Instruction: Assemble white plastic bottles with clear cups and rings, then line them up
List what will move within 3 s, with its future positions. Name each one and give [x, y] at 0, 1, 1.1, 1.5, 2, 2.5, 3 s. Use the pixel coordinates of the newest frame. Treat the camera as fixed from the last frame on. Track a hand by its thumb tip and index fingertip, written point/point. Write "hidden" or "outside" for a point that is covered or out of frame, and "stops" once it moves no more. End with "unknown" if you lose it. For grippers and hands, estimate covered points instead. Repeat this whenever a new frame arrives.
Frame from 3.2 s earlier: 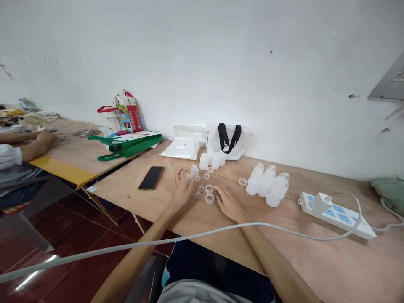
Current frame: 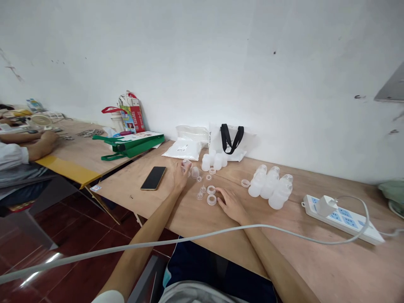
clear plastic cups: [186, 166] [178, 167] [178, 166] [178, 167] [179, 166] [176, 165] [243, 225]
bunch of white plastic bottles: [210, 161] [207, 162] [207, 163] [206, 160] [223, 185] [222, 193] [223, 192]
left hand: [190, 164]/[187, 165] [181, 162]/[180, 166] [181, 162]/[180, 167] [181, 162]/[180, 167] [182, 163]/[181, 167] [180, 161]/[180, 165] [249, 230]/[246, 225]
right hand: [220, 198]/[214, 190] [215, 164]/[210, 153] [213, 165]/[208, 156] [209, 162]/[209, 160] [225, 189]/[229, 188] [227, 202]/[225, 196] [249, 184]/[246, 186]

